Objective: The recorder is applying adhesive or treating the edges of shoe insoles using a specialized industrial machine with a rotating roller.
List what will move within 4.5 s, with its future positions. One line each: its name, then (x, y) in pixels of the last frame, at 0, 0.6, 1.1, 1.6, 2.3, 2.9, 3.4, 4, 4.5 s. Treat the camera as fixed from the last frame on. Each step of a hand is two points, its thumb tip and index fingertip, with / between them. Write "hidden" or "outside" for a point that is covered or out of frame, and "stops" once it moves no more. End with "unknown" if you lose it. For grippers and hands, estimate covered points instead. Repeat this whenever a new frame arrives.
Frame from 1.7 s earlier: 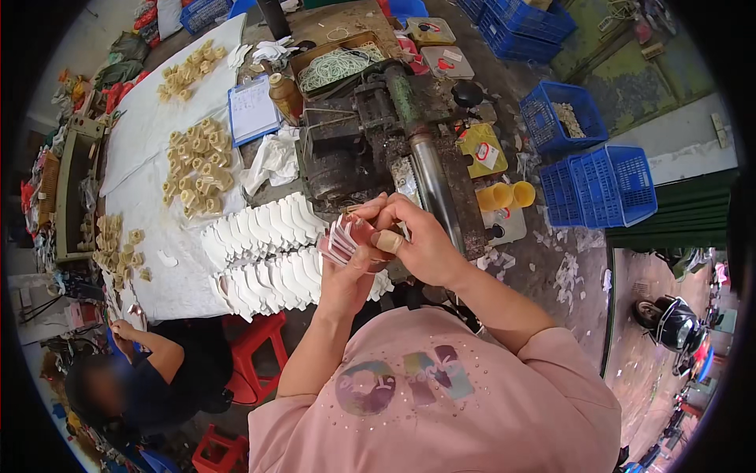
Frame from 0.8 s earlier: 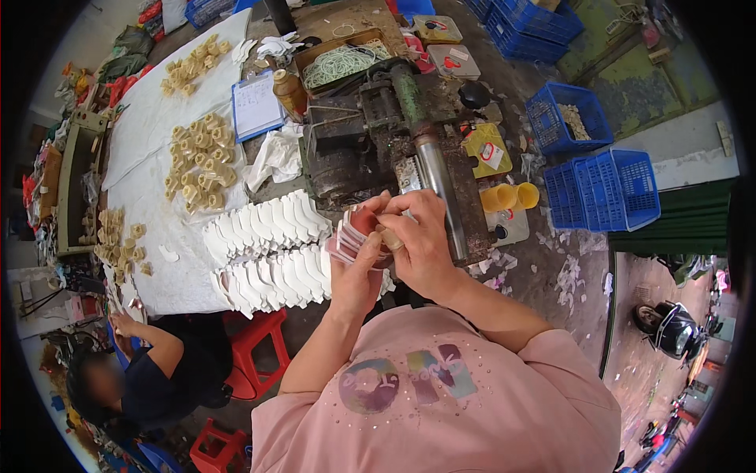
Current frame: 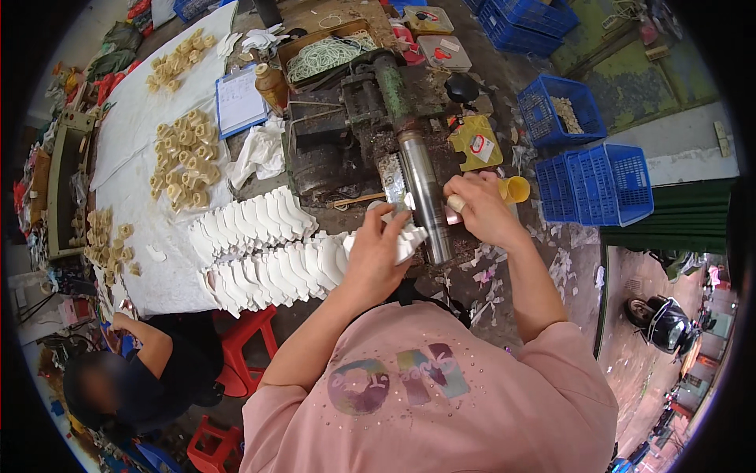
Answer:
bunch of white and pink shoe pieces: (405, 240) (269, 213) (309, 231) (347, 231) (358, 225) (401, 232) (273, 232) (333, 233) (354, 226)
curved white and pink shoe piece: (450, 214) (246, 216) hidden hidden hidden hidden hidden hidden hidden
curved white and pink shoe piece: hidden hidden hidden hidden (388, 213) (433, 211) (246, 221) hidden hidden
left hand: (404, 253)/(408, 218) (272, 221)/(264, 198) (328, 243)/(329, 213) (378, 238)/(361, 200) (386, 229)/(377, 198) (400, 250)/(402, 214) (271, 244)/(274, 222) (359, 244)/(358, 196) (379, 234)/(367, 194)
right hand: (456, 202)/(451, 194) (471, 181)/(469, 175) (402, 219)/(399, 203) (378, 234)/(382, 229) (404, 225)/(405, 220) (460, 189)/(451, 179) (464, 176)/(464, 167) (361, 234)/(359, 215) (379, 222)/(381, 210)

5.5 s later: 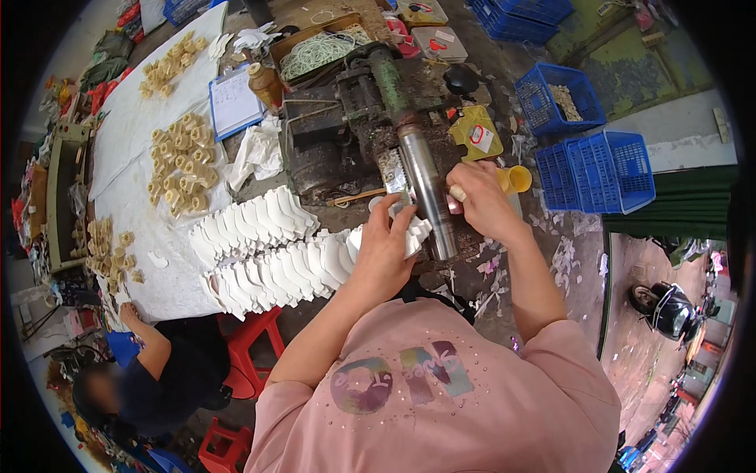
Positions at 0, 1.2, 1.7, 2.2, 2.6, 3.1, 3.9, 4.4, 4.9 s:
bunch of white and pink shoe pieces: (413, 234) (327, 235) (351, 229) (361, 223) (363, 214) (417, 235) (266, 247) (332, 234) (350, 230)
curved white and pink shoe piece: hidden hidden hidden hidden (383, 197) (433, 201) (236, 226) hidden hidden
left hand: (410, 247)/(413, 208) (352, 250)/(353, 203) (381, 234)/(367, 193) (387, 230)/(372, 192) (386, 211)/(377, 192) (411, 252)/(413, 211) (261, 259)/(263, 239) (360, 247)/(353, 200) (381, 235)/(365, 191)
right hand: (464, 193)/(454, 188) (357, 239)/(354, 219) (380, 227)/(379, 213) (388, 221)/(393, 212) (402, 216)/(405, 210) (463, 195)/(453, 190) (476, 175)/(475, 168) (360, 235)/(355, 218) (374, 223)/(375, 215)

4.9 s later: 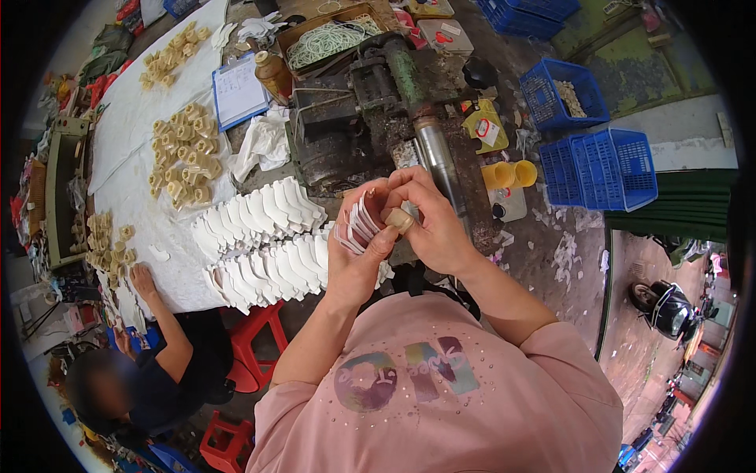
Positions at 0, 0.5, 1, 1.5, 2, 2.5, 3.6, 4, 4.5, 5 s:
bunch of white and pink shoe pieces: (363, 223) (364, 221) (367, 219) (396, 226) (270, 216) (250, 230) (427, 233) (281, 218) (245, 242) (325, 242)
curved white and pink shoe piece: hidden hidden (386, 202) (471, 190) (298, 195) (220, 221) hidden hidden hidden hidden
curved white and pink shoe piece: hidden hidden hidden hidden hidden hidden (473, 191) (311, 196) (216, 227) hidden
left hand: (397, 229)/(378, 183) (397, 231)/(377, 182) (393, 221)/(368, 180) (392, 237)/(398, 198) (288, 220)/(273, 197) (248, 241)/(252, 218) (424, 245)/(426, 205) (291, 227)/(284, 201) (240, 255)/(243, 232) (345, 247)/(340, 192)
right hand: (387, 216)/(388, 207) (390, 217)/(391, 207) (400, 222)/(406, 219) (486, 190)/(484, 185) (487, 165)/(487, 157) (487, 166)/(484, 154) (486, 190)/(486, 178) (497, 172)/(497, 153) (503, 172)/(501, 153) (352, 243)/(349, 225)

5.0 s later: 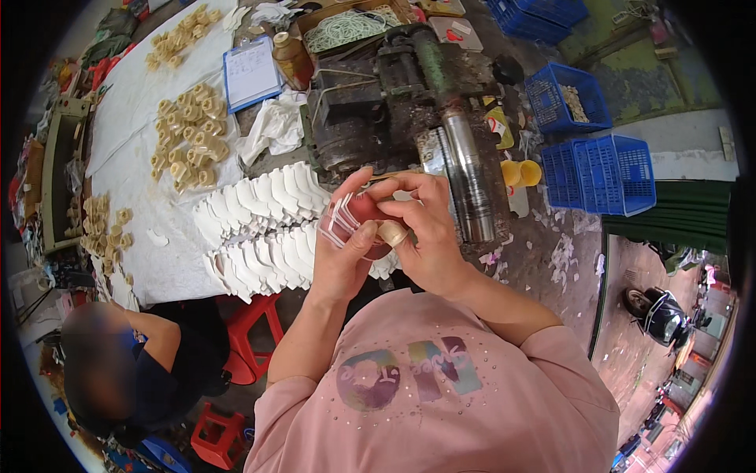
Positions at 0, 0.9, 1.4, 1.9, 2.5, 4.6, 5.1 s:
bunch of white and pink shoe pieces: (353, 222) (374, 199) (390, 208) (233, 235) (379, 217) (367, 219) (397, 205)
curved white and pink shoe piece: hidden (493, 160) (425, 199) (207, 217) hidden hidden hidden
left hand: (378, 227)/(368, 173) (391, 214)/(383, 174) (391, 220)/(396, 189) (227, 245)/(232, 226) (408, 225)/(398, 178) (382, 227)/(377, 183) (431, 210)/(401, 163)
right hand: (380, 226)/(379, 206) (505, 164)/(512, 159) (504, 163)/(502, 152) (512, 164)/(511, 151) (401, 214)/(404, 197) (398, 218)/(390, 200) (435, 205)/(439, 195)

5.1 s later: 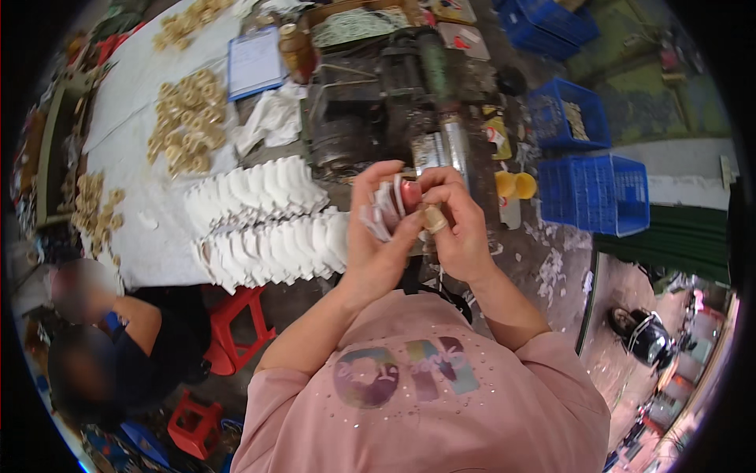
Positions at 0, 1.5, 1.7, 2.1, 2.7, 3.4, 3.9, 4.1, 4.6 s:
bunch of white and pink shoe pieces: (387, 207) (208, 226) (216, 203) (372, 225) (351, 196) (380, 216) (354, 268) (347, 250) (394, 239)
curved white and pink shoe piece: (410, 193) (193, 210) hidden hidden hidden hidden hidden hidden hidden
curved white and pink shoe piece: hidden hidden hidden hidden (419, 198) (424, 206) (345, 235) hidden hidden
left hand: (421, 216)/(395, 165) (200, 240)/(206, 223) (228, 213)/(226, 187) (403, 235)/(399, 189) (379, 192)/(358, 156) (386, 226)/(392, 194) (345, 286)/(360, 265) (376, 266)/(373, 234) (427, 247)/(401, 193)
right hand: (426, 210)/(431, 201) (522, 176)/(519, 163) (492, 183)/(488, 169) (394, 226)/(395, 208) (454, 205)/(459, 205) (506, 181)/(502, 176) (506, 183)/(506, 175) (470, 214)/(467, 201) (417, 238)/(421, 228)

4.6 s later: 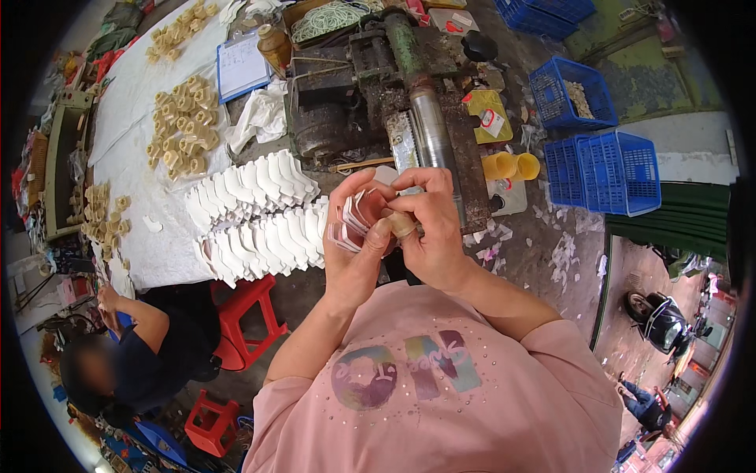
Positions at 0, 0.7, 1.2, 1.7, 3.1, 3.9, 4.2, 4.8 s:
bunch of white and pink shoe pieces: (360, 219) (335, 190) (406, 203) (324, 267) (364, 201) (321, 224) (346, 212) (352, 202)
curved white and pink shoe piece: hidden (401, 182) (439, 178) (313, 232) hidden hidden hidden hidden
left hand: (390, 224)/(366, 172) (359, 181)/(332, 154) (404, 217)/(412, 179) (313, 281)/(323, 260) (373, 213)/(375, 177) (337, 230)/(340, 190) (372, 217)/(360, 165) (382, 202)/(360, 154)
right hand: (386, 217)/(390, 207) (442, 191)/(447, 184) (480, 153)/(471, 145) (478, 155)/(475, 142) (476, 159)/(471, 147) (389, 211)/(381, 192) (373, 213)/(373, 198) (376, 203)/(379, 188)

